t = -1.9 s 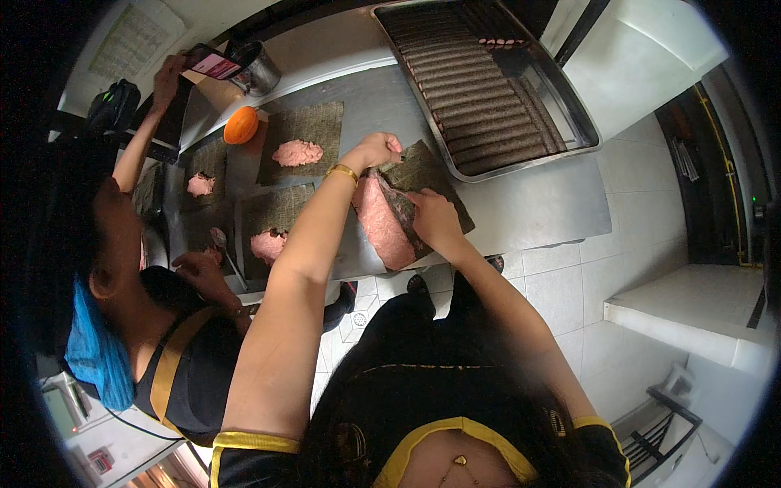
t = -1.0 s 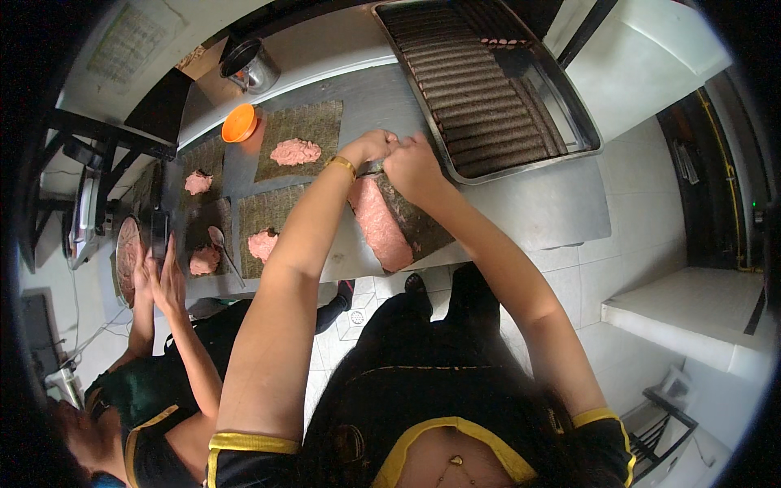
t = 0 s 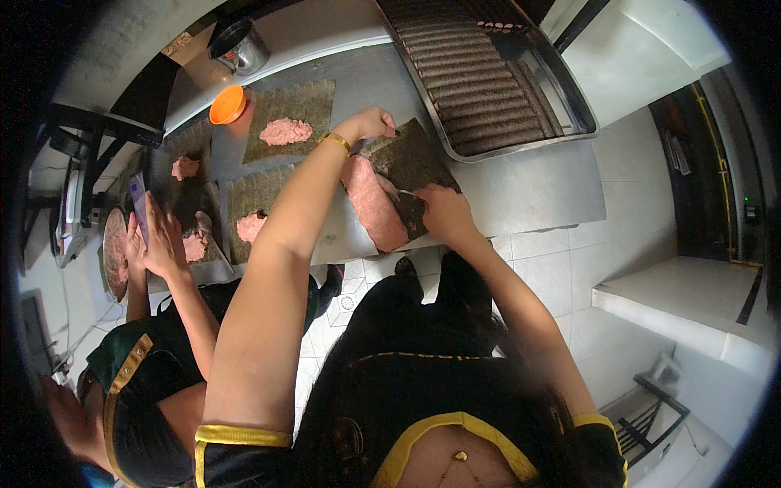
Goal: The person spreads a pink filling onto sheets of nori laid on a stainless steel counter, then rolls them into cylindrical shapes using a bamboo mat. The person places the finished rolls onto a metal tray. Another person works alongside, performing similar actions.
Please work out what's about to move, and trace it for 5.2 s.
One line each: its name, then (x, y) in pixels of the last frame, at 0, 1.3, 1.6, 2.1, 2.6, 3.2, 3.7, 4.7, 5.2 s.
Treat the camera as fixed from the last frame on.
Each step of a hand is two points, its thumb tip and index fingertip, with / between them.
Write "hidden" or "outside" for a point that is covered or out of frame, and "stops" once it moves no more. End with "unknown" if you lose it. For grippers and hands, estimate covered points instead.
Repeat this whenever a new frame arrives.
metal spoon: (400, 192) (420, 247) (407, 248) (401, 240) (385, 224) (393, 194) (390, 179) (385, 177) (358, 119)
left hand: (394, 137)/(391, 132) (371, 254)/(374, 242) (367, 251)/(370, 239) (331, 224)/(325, 215) (337, 225)/(329, 214) stops
right hand: (429, 206)/(417, 196) (461, 247)/(441, 220) (446, 263)/(421, 239) (430, 256)/(412, 232) (428, 244)/(406, 225) (424, 223)/(404, 198) (416, 196)/(401, 175) (398, 191)/(390, 181) (381, 122)/(370, 120)

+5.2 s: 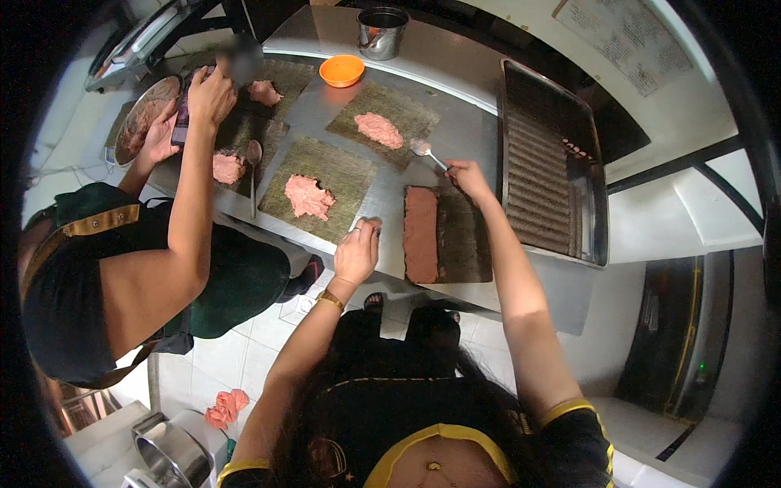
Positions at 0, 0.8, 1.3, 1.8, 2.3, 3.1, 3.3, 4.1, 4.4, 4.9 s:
left hand: (376, 233)/(375, 225) (378, 269)/(383, 269) (373, 271)/(383, 272) (390, 257)/(399, 252) (402, 221)/(403, 206) (419, 221)/(421, 195) (422, 221)/(424, 197) (429, 222)/(431, 198) (427, 221)/(437, 209) (420, 221)/(442, 214)
right hand: (449, 172)/(440, 165) (397, 297)/(400, 285) (402, 288)/(406, 279) (413, 280)/(418, 273) (423, 280)/(426, 278) (427, 278)/(428, 278) (427, 281)/(427, 280) (417, 262)/(430, 241) (419, 253)/(433, 234) (417, 245)/(435, 237)

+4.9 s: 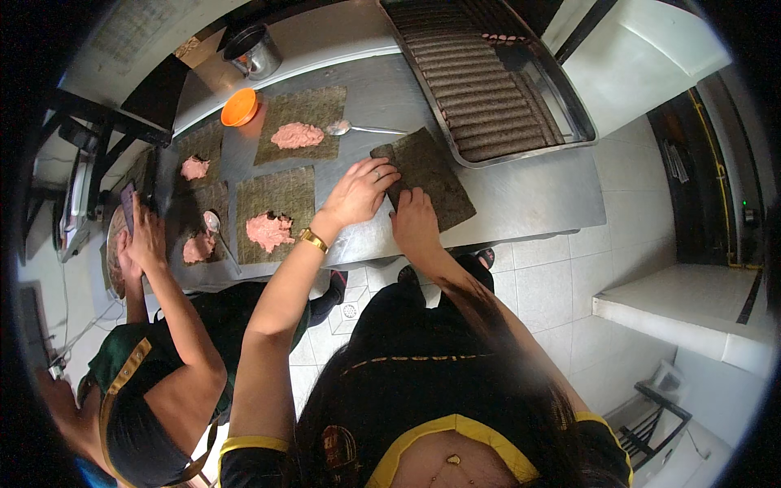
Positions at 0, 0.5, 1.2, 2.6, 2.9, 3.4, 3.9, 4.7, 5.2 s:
nori sheet with pink filling: (421, 181) (423, 180) (404, 203) stops
left hand: (380, 193)/(397, 175) (385, 195)/(396, 177) (375, 235)/(377, 217) (359, 233)/(362, 213) (352, 234)/(356, 213) (370, 233)/(375, 217) (371, 235)/(372, 217) (383, 237)/(387, 211) (390, 233)/(394, 216)
right hand: (392, 215)/(405, 199) (403, 212)/(409, 197) (414, 237)/(412, 227) (417, 236)/(416, 224) (410, 236)/(407, 223) (420, 236)/(418, 225) (443, 232)/(439, 221) (422, 236)/(422, 223) (426, 230)/(423, 222)

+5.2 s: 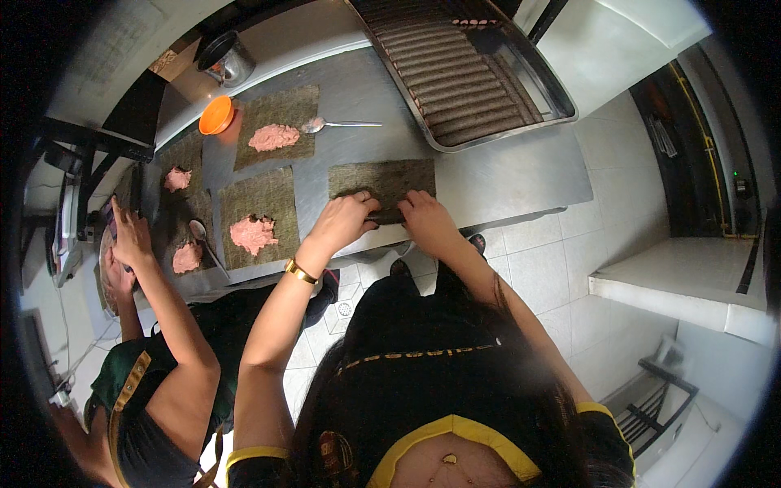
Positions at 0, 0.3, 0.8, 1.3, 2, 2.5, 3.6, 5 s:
left hand: (372, 226)/(375, 208) (372, 225)/(376, 206) (370, 215)/(375, 192) (357, 219)/(359, 201) (344, 221)/(345, 199) (347, 212)/(348, 191) (347, 201)/(351, 184) (351, 195)/(354, 175)
right hand: (409, 220)/(405, 212) (407, 222)/(403, 210) (391, 224)/(381, 208) (398, 214)/(394, 202) (421, 209)/(413, 193) (386, 213)/(377, 195) (400, 200)/(390, 185) (385, 196)/(376, 179)

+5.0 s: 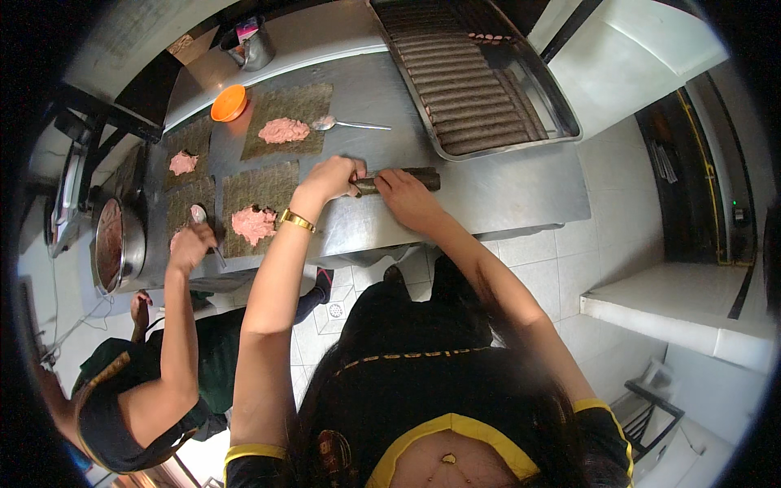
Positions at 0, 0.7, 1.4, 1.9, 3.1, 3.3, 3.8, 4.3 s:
nori sheet with pink filling: (383, 183) (384, 181) (381, 187) (386, 186) (364, 189) stops
left hand: (354, 194)/(358, 176) (360, 192)/(365, 175) (348, 196)/(351, 171) (347, 199)/(350, 181) (361, 213)/(351, 187) (368, 212)/(355, 185) (370, 213)/(356, 189) (366, 210)/(351, 191)
right hand: (388, 198)/(380, 181) (407, 187)/(404, 175) (427, 193)/(427, 181) (432, 195)/(428, 177) (305, 132)/(299, 115) (247, 110)/(245, 92) (239, 108)/(239, 103) (352, 174)/(325, 174)

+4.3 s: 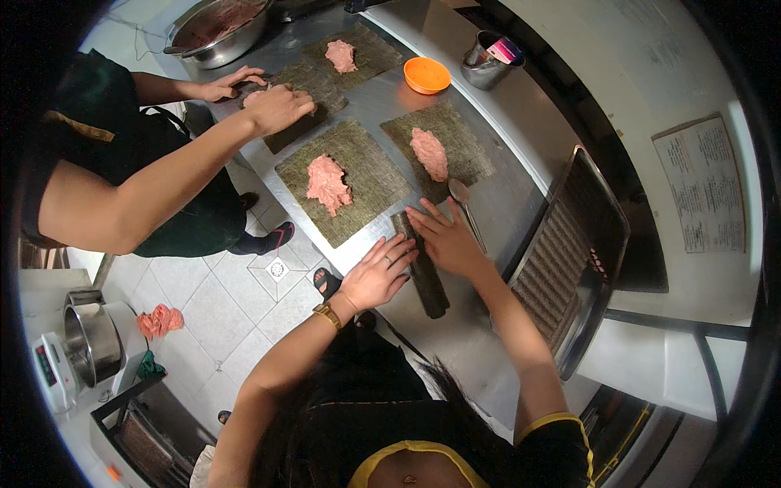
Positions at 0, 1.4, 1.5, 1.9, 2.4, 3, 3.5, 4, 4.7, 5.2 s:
right hand: (427, 241)/(413, 218) (443, 283)/(427, 259) (445, 287)/(430, 263) (438, 118)/(443, 99) (428, 94)/(427, 85) (449, 317)/(439, 289) (438, 113)/(442, 94) (432, 97)/(432, 84) (457, 337)/(448, 305) (438, 274)/(425, 246)

